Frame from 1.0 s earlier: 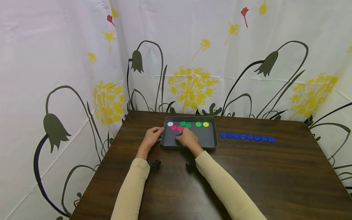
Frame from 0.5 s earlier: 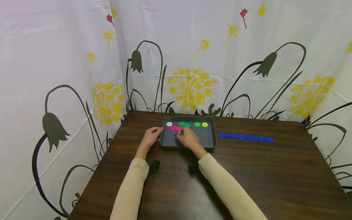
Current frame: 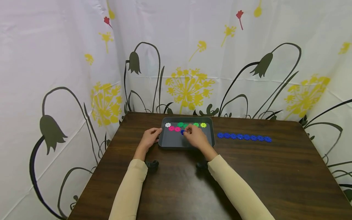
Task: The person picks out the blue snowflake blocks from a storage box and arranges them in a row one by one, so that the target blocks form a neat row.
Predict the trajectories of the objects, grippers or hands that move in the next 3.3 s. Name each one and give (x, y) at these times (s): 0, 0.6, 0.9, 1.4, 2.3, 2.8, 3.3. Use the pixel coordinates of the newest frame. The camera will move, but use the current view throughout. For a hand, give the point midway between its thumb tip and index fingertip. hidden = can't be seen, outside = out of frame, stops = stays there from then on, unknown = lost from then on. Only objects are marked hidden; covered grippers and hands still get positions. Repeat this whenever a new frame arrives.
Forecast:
blue snowflake block: (183, 132) (199, 130) (209, 127) (228, 126) (266, 128) (276, 138) (275, 139)
right hand: (178, 132) (194, 130) (204, 127) (223, 126) (260, 129) (270, 137) (269, 138)

